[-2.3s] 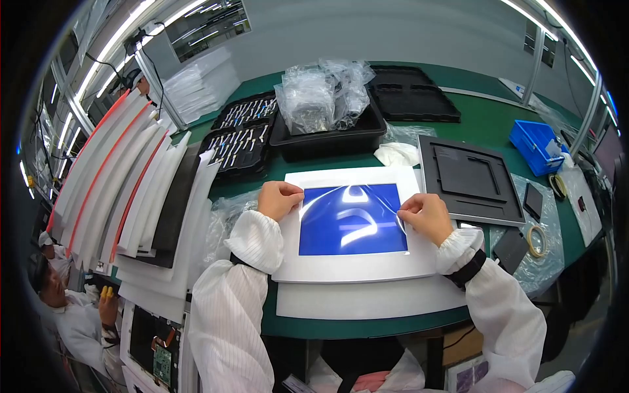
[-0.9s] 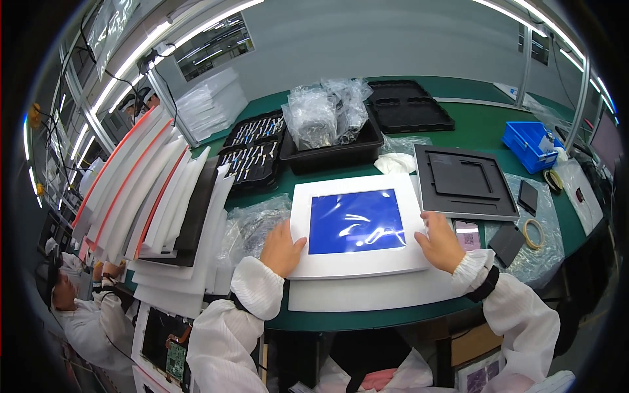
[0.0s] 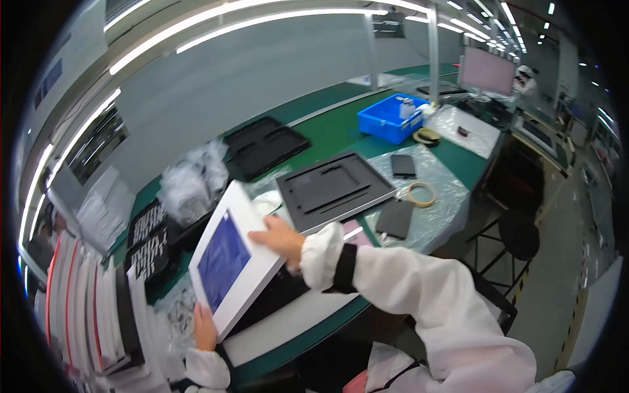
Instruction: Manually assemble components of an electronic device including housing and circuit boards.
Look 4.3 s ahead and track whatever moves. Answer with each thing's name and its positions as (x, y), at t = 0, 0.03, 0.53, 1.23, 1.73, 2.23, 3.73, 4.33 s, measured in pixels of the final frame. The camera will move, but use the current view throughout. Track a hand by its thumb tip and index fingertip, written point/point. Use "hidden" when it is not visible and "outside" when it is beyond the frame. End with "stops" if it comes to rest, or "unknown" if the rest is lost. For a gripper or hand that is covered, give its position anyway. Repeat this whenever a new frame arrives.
white-framed display unit with blue screen and black back: (230, 259) (228, 263) (247, 270) (251, 269) (246, 271) (230, 243) (271, 305) (267, 308)
left hand: (203, 310)/(197, 304) (203, 310)/(197, 304) (212, 309)/(201, 301) (219, 309)/(204, 298) (213, 314)/(198, 299) (185, 305)/(174, 296) (249, 363)/(217, 340) (314, 343)/(278, 321)
right hand: (248, 233)/(252, 230) (247, 234)/(251, 230) (292, 251)/(302, 250) (292, 241)/(306, 239) (280, 244)/(284, 246) (281, 220)/(278, 208) (264, 273)/(260, 271) (270, 262)/(262, 261)

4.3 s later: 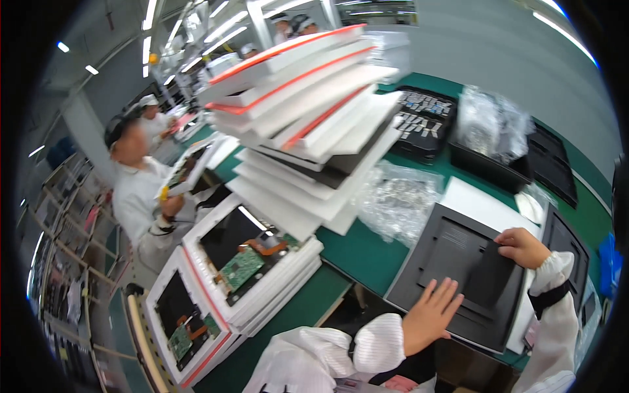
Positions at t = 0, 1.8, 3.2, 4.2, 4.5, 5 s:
left hand: (445, 334)/(457, 294) (501, 322)/(527, 313) (499, 267)/(511, 258) (466, 209)/(464, 200) (460, 211)/(459, 202) (465, 233)/(468, 217)

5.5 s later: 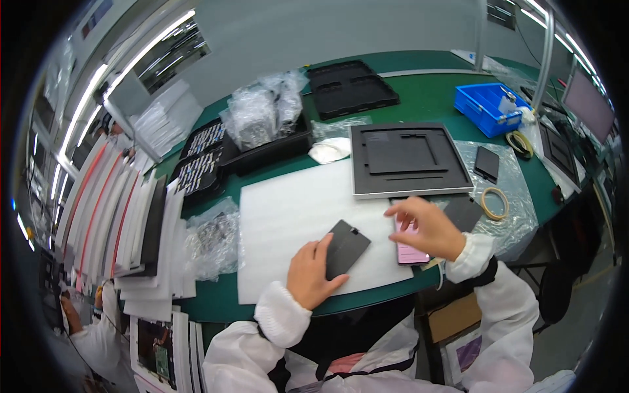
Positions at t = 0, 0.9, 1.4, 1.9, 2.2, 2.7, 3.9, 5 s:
small black cover plate: (344, 250) (332, 256) (335, 260) (331, 260) (327, 251) (318, 263) (275, 227) (280, 248)
clear plastic bag: (211, 239) (218, 229) (276, 234) (278, 234) (278, 234) (273, 231) (275, 227) (286, 239)
left hand: (343, 277)/(329, 235) (229, 250)/(231, 246) (294, 272)/(282, 251) (271, 251)/(272, 254) (290, 260)/(286, 258) (273, 254)/(274, 255) (291, 264)/(292, 266) (283, 279)/(259, 224)
right hand: (394, 239)/(392, 219) (345, 254)/(343, 249) (349, 248)/(343, 248) (343, 243)/(336, 248) (336, 236)/(331, 243) (323, 244)/(320, 251) (287, 227)/(284, 212) (287, 207)/(294, 210)

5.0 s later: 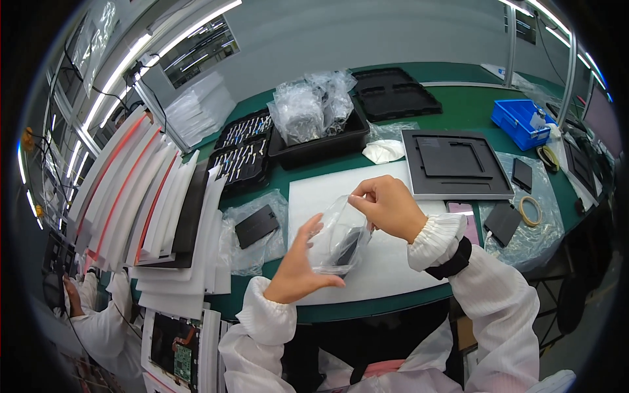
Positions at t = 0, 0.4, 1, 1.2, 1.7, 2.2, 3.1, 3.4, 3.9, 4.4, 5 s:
white-framed display unit with green screen and black back: (455, 164) (455, 164) (455, 164) (455, 164) (455, 164) (455, 164) (455, 164) (454, 165) (454, 152) (366, 224) (369, 232)
small black cover plate: (342, 244) (334, 232) (327, 117) (310, 131) hidden hidden hidden hidden hidden hidden hidden
clear plastic bag: (340, 236) (335, 223) (326, 115) (309, 127) hidden hidden hidden hidden hidden hidden hidden
left hand: (345, 276)/(318, 217) (319, 222)/(323, 223) (330, 224)/(311, 211) (340, 229)/(326, 214) (332, 234)/(317, 216) (332, 234)/(322, 218) (343, 245)/(341, 233) (398, 185)/(398, 192) (399, 189)/(400, 197) (297, 271)/(304, 274) (293, 279)/(295, 281)
right hand: (354, 201)/(357, 205) (344, 233)/(346, 208) (334, 100)/(328, 98) (312, 113)/(309, 113) (310, 153)/(306, 150) (353, 115)/(350, 114) (504, 192)/(505, 181) (495, 176)/(498, 176) (511, 156)/(505, 168) (434, 213)/(432, 226) (430, 275)/(435, 245)

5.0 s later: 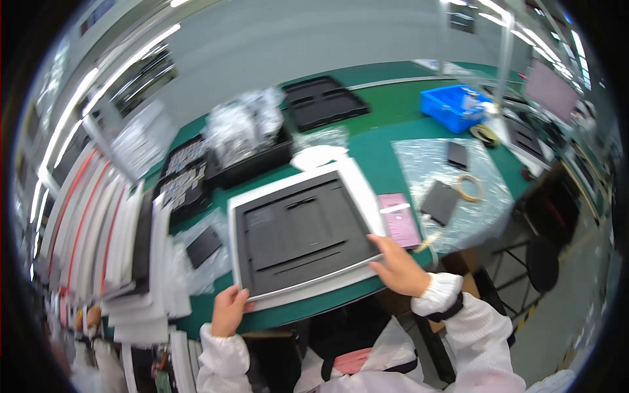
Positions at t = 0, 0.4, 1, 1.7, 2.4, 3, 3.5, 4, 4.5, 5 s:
white-framed display unit with green screen and black back: (303, 234) (297, 235) (302, 233) (309, 230) (317, 226) hidden hidden hidden (312, 227) (312, 228)
small black cover plate: (203, 247) (203, 247) (211, 239) (195, 239) (288, 204) (307, 215) (308, 220) (309, 222) (314, 222) (316, 224)
left hand: (246, 290)/(249, 292) (218, 266)/(203, 249) (219, 250)/(208, 224) (204, 247)/(191, 214) (274, 183)/(265, 184) (293, 194)/(292, 192) (296, 198)/(296, 194) (305, 213)/(298, 200) (315, 225)/(310, 206) (316, 226)/(309, 206)

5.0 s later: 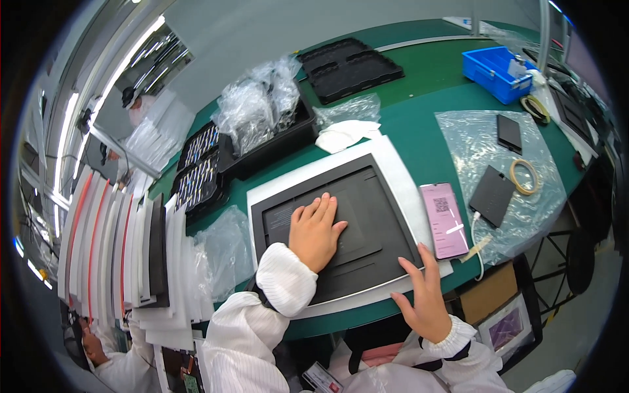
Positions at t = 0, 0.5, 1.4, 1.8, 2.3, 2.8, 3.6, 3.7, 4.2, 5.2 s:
white-framed display unit with green screen and black back: (334, 231) (332, 228) (280, 190) (283, 162) (259, 155) (330, 214) (329, 217) stops
left hand: (341, 223)/(332, 200) (334, 305)/(328, 287) (210, 249)/(163, 204) (211, 207)/(212, 199) (175, 183)/(189, 182) (258, 211)/(261, 213) (245, 220)/(242, 213) stops
right hand: (399, 294)/(405, 260) (404, 278)/(404, 266) (350, 139)/(363, 136) (350, 72)/(348, 87) (355, 98)/(351, 96) (383, 164)/(386, 167) (377, 287)/(380, 284) (377, 287)/(379, 285) (341, 331)/(356, 337) (347, 301)/(350, 294)

